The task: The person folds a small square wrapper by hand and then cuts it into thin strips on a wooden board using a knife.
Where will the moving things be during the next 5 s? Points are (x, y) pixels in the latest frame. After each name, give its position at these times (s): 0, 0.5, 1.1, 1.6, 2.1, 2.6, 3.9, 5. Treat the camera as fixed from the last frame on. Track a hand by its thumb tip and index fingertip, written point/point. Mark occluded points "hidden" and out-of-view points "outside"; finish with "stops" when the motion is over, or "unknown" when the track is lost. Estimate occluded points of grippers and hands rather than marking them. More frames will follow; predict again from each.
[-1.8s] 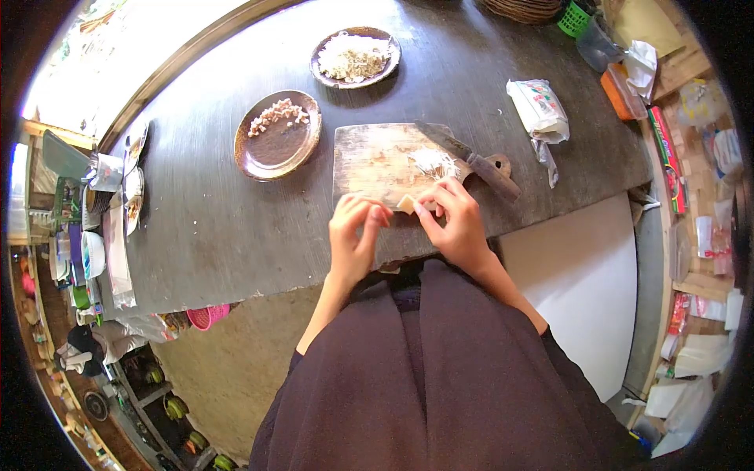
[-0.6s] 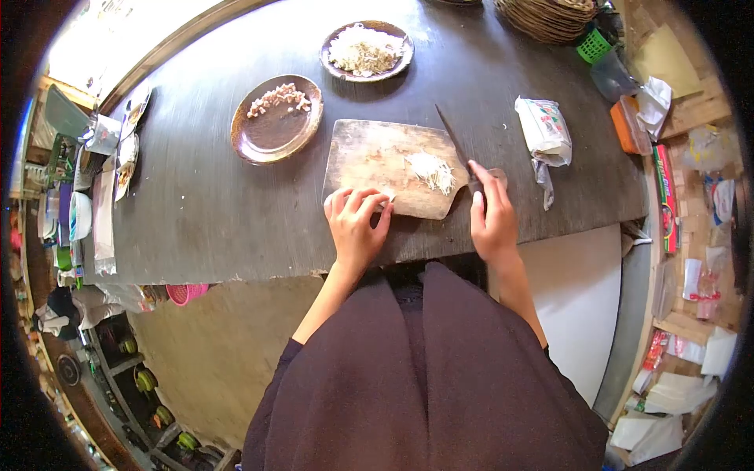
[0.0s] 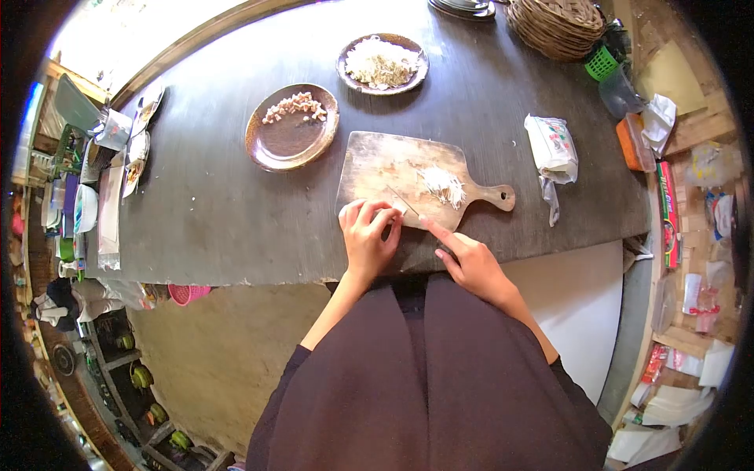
kitchen knife with dark handle: (423, 219) (438, 208) (432, 228) (438, 227) (441, 225) (446, 217) (445, 222) (436, 221)
right hand: (441, 255)/(428, 219) (454, 245)/(445, 199) (454, 257)/(453, 200) (463, 258)/(450, 210) (462, 250)/(460, 223) (467, 242)/(471, 227) (457, 258)/(452, 218) (455, 261)/(441, 222)

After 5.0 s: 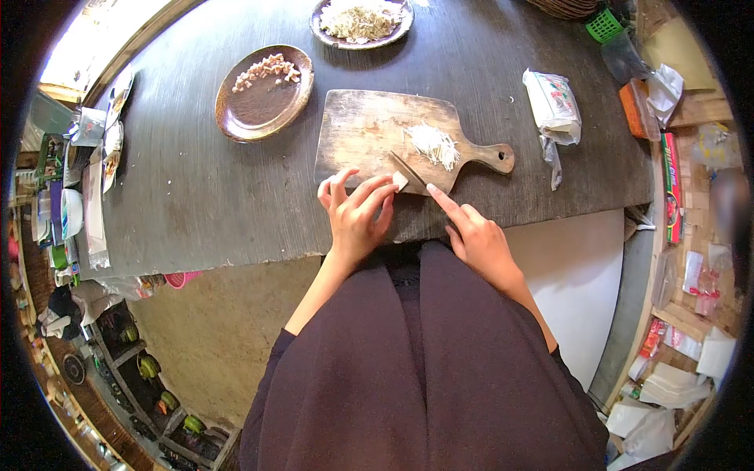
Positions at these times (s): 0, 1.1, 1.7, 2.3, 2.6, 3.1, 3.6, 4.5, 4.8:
kitchen knife with dark handle: (426, 186) (429, 187) (428, 190) (425, 195) (423, 194) (430, 198) stops
right hand: (450, 229)/(433, 186) (454, 225)/(440, 190) (452, 226)/(436, 192) (449, 229)/(432, 198) (451, 224)/(429, 197) (459, 233)/(441, 203) stops

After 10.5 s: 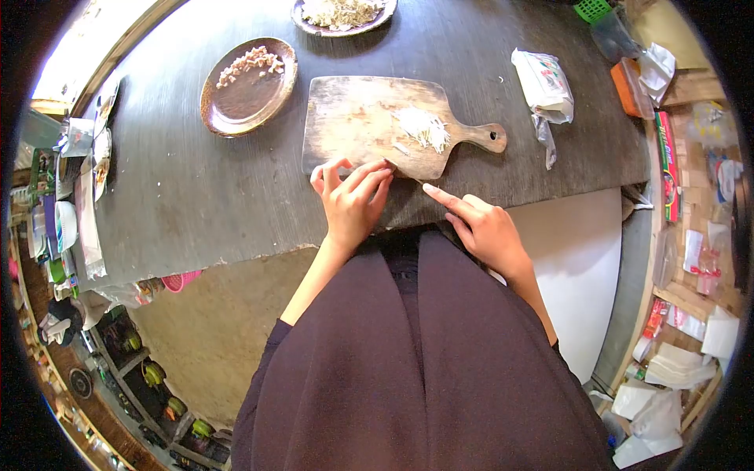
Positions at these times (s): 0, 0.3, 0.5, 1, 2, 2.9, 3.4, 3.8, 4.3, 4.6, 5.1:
kitchen knife with dark handle: (422, 184) (416, 181) (413, 178) (418, 184) (420, 184) (420, 182) (411, 179) (419, 184) (412, 181) (404, 175) (429, 180)
right hand: (452, 216)/(431, 185) (444, 215)/(425, 184) (444, 213)/(423, 183) (446, 217)/(426, 187) (450, 218)/(430, 188) (449, 216)/(431, 185) (443, 213)/(422, 182) (448, 217)/(431, 186) (443, 214)/(422, 183) (432, 209)/(413, 178) (455, 216)/(438, 185)

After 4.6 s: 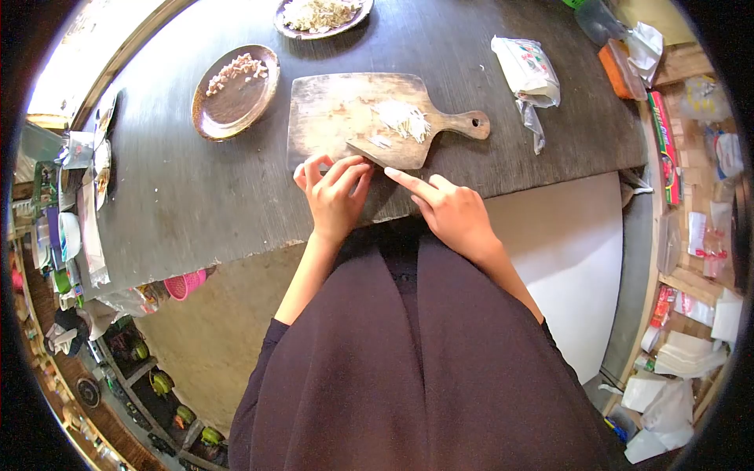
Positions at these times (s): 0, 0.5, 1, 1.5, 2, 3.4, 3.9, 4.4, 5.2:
kitchen knife with dark handle: (384, 166) (409, 169) (395, 172) (407, 172) (395, 172) (388, 170) (405, 179) (401, 171) (391, 172)
right hand: (415, 198)/(392, 168) (438, 204)/(418, 173) (425, 205)/(403, 173) (438, 206)/(417, 174) (424, 206)/(404, 174) (420, 204)/(398, 172) (433, 212)/(412, 181) (434, 203)/(410, 172) (421, 203)/(396, 174)

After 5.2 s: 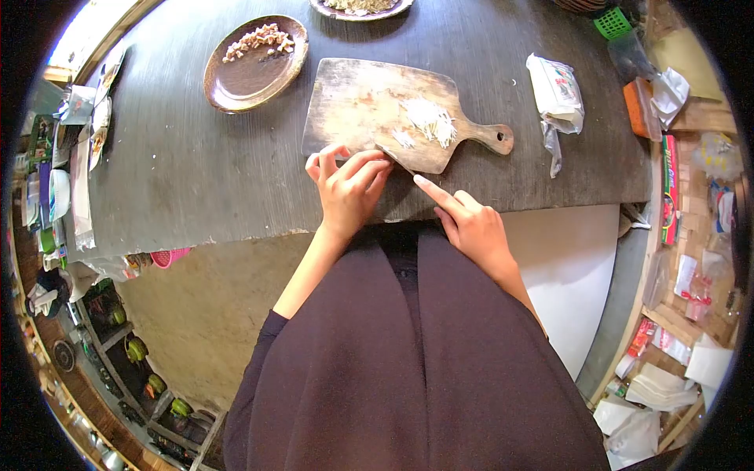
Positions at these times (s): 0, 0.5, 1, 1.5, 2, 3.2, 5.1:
kitchen knife with dark handle: (412, 174) (428, 179) (417, 180) (421, 170) (411, 178) (409, 172) (402, 171)
right hand: (437, 210)/(419, 178) (451, 216)/(437, 181) (443, 219)/(426, 185) (442, 207)/(429, 172) (432, 217)/(418, 182) (432, 210)/(419, 175) (425, 209)/(411, 175)

